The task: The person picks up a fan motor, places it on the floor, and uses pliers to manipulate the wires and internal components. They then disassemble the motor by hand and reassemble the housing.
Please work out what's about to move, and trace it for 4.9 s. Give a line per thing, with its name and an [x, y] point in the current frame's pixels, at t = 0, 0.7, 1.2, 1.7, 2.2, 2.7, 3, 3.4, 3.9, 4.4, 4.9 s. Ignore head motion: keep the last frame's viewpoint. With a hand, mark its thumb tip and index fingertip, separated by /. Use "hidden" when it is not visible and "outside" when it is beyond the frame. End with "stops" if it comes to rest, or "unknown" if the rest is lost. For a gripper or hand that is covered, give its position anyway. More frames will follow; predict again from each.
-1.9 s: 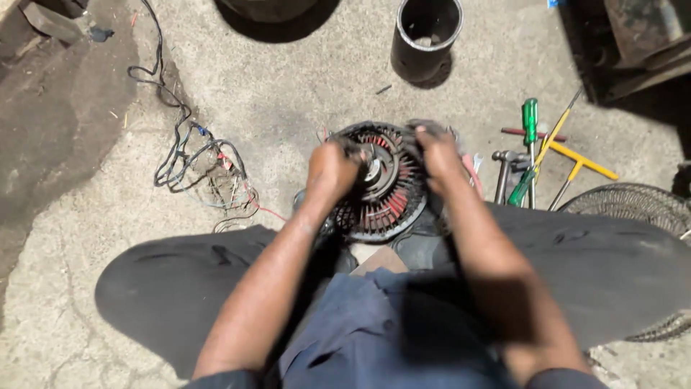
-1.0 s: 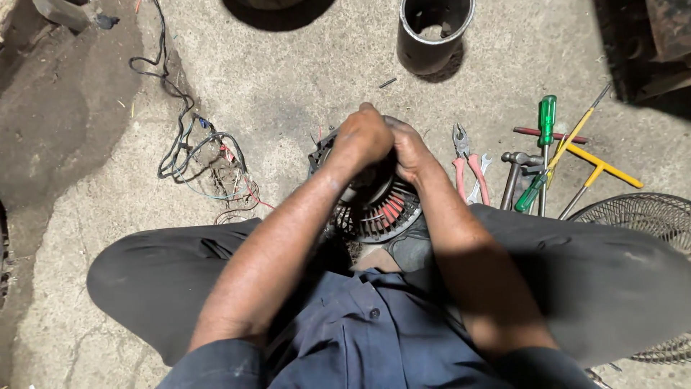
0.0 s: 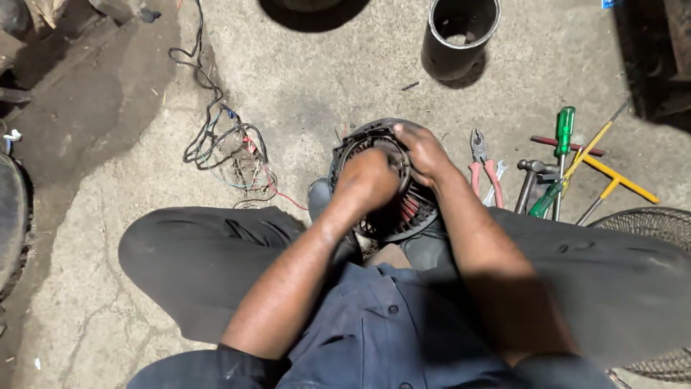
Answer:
small black caged fan with red blades: [387, 180] [388, 184] [381, 181] [387, 181] [384, 181] [380, 186] [379, 199] [388, 194] [389, 197] [389, 196] [378, 188]
left hand: [393, 166]/[386, 160] [400, 108]/[395, 123] [401, 152]/[397, 151] [389, 153]/[381, 142] [388, 120]/[380, 118] [389, 123]/[382, 119] [398, 128]/[385, 123] [404, 131]/[393, 127] [398, 125]/[397, 130] [401, 141]/[399, 149] [363, 143]/[363, 145]
right hand: [397, 128]/[382, 127] [393, 138]/[382, 127] [378, 144]/[384, 141] [379, 138]/[384, 133] [399, 116]/[391, 125] [396, 127]/[389, 134] [396, 136]/[385, 141] [397, 135]/[384, 141] [400, 138]/[391, 148] [403, 140]/[412, 150] [401, 142]/[388, 149]

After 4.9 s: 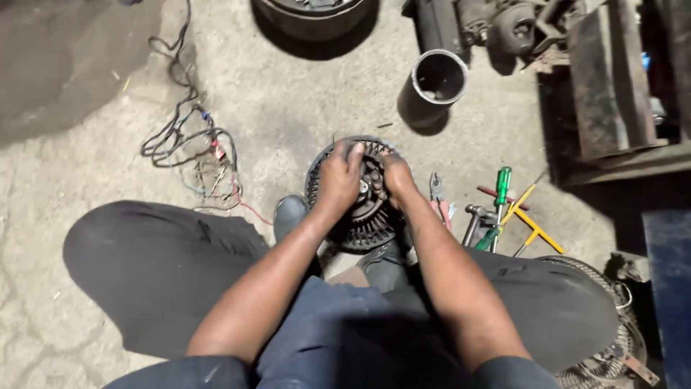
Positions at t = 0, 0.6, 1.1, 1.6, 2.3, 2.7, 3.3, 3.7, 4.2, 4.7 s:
small black caged fan with red blades: [356, 194] [359, 192] [362, 195] [360, 188] [360, 182] [363, 176] [372, 175] stops
left hand: [360, 148]/[356, 150] [385, 171]/[377, 168] [382, 196]/[374, 188] [381, 204]/[378, 204] [380, 204]/[379, 205] [375, 189]/[374, 190] [320, 151]/[316, 147] [325, 145]/[322, 139] [328, 153]/[326, 148] [327, 173]/[326, 171]
right hand: [382, 157]/[367, 161] [385, 148]/[375, 153] [369, 158]/[374, 161] [365, 150]/[372, 154] [357, 148]/[376, 154] [362, 139]/[376, 143] [363, 141]/[377, 144] [364, 141]/[380, 143] [350, 140]/[367, 129] [367, 139]/[382, 135]

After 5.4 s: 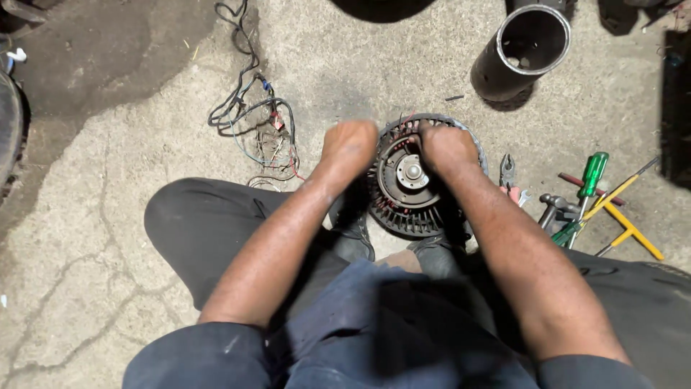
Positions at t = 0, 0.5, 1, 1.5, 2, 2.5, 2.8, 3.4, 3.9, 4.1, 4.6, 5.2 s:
small black caged fan with red blades: [424, 175] [412, 149] [406, 188] [410, 193] [437, 196] [440, 199] [437, 187] [433, 193] [429, 191] [424, 185] [431, 188] [431, 188]
small steel spanner: [368, 143] [360, 127] [450, 126] [449, 125] hidden hidden hidden hidden hidden hidden hidden hidden
left hand: [366, 142]/[368, 144] [366, 138]/[355, 142] [443, 134]/[436, 125] [439, 132]/[432, 125] [423, 187]/[410, 181] [433, 200]/[424, 192] [425, 241]/[419, 238] [426, 213]/[413, 211] [441, 194]/[428, 186] [431, 204]/[420, 197] [407, 219]/[398, 218] [412, 230]/[398, 238]
right hand: [418, 142]/[428, 136] [426, 167]/[447, 163] [393, 238]/[388, 230] [447, 209]/[439, 202] [445, 210]/[428, 211] [448, 214]/[431, 201] [443, 214]/[427, 207] [442, 211]/[430, 202] [429, 212]/[421, 201] [422, 213]/[416, 207] [440, 205]/[415, 197] [418, 205]/[404, 209]

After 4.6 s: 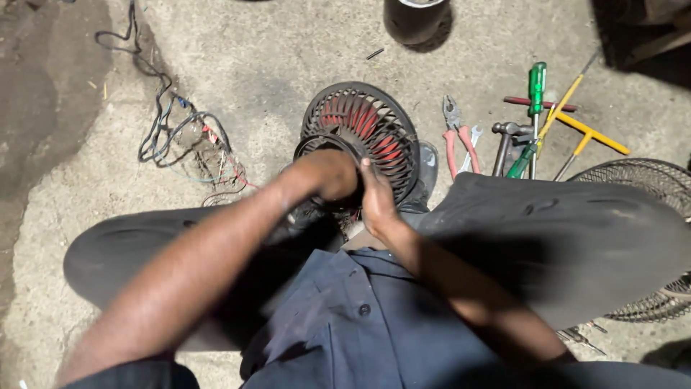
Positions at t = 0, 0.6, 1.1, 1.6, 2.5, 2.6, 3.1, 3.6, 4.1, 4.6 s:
small black caged fan with red blades: [358, 147] [357, 147] [351, 138] [356, 137] [355, 145] [350, 148] [348, 151] [350, 155] [347, 150] [338, 142]
left hand: [343, 185]/[338, 187] [352, 194]/[345, 207] [355, 198]/[349, 204] [341, 195]/[338, 201] [339, 174]/[335, 190] [339, 181]/[335, 201] [347, 187]/[335, 191] [344, 204]/[342, 218] [349, 204]/[342, 215] [347, 204]/[345, 212]
right hand: [370, 161]/[349, 160] [348, 169]/[340, 176] [341, 156]/[339, 170] [363, 143]/[351, 165] [342, 162]/[340, 181] [338, 166]/[343, 186] [334, 172]/[338, 188] [330, 177]/[336, 195] [327, 177]/[329, 189] [319, 170]/[320, 178]

